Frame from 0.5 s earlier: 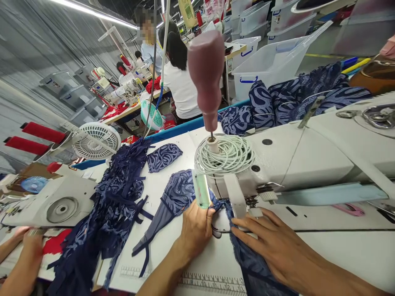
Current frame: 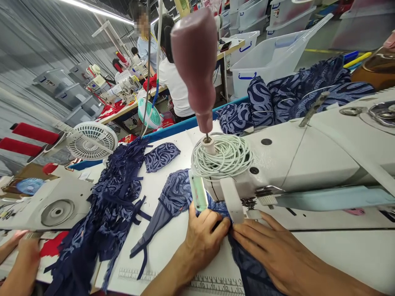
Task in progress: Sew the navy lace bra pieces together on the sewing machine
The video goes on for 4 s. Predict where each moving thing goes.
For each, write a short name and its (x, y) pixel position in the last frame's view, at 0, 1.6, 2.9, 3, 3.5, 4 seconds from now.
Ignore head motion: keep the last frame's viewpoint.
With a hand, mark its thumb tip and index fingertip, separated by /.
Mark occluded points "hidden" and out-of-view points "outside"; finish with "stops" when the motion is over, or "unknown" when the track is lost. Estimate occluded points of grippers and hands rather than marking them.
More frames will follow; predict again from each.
left hand: (221, 221)/(231, 219) (213, 212)/(225, 203) (222, 215)/(230, 211) (222, 216)/(230, 213) (222, 209)/(229, 206) (219, 217)/(229, 213)
right hand: (256, 251)/(232, 235) (258, 235)/(227, 215) (253, 239)/(227, 225) (252, 242)/(228, 227) (255, 236)/(228, 223) (246, 243)/(226, 230)

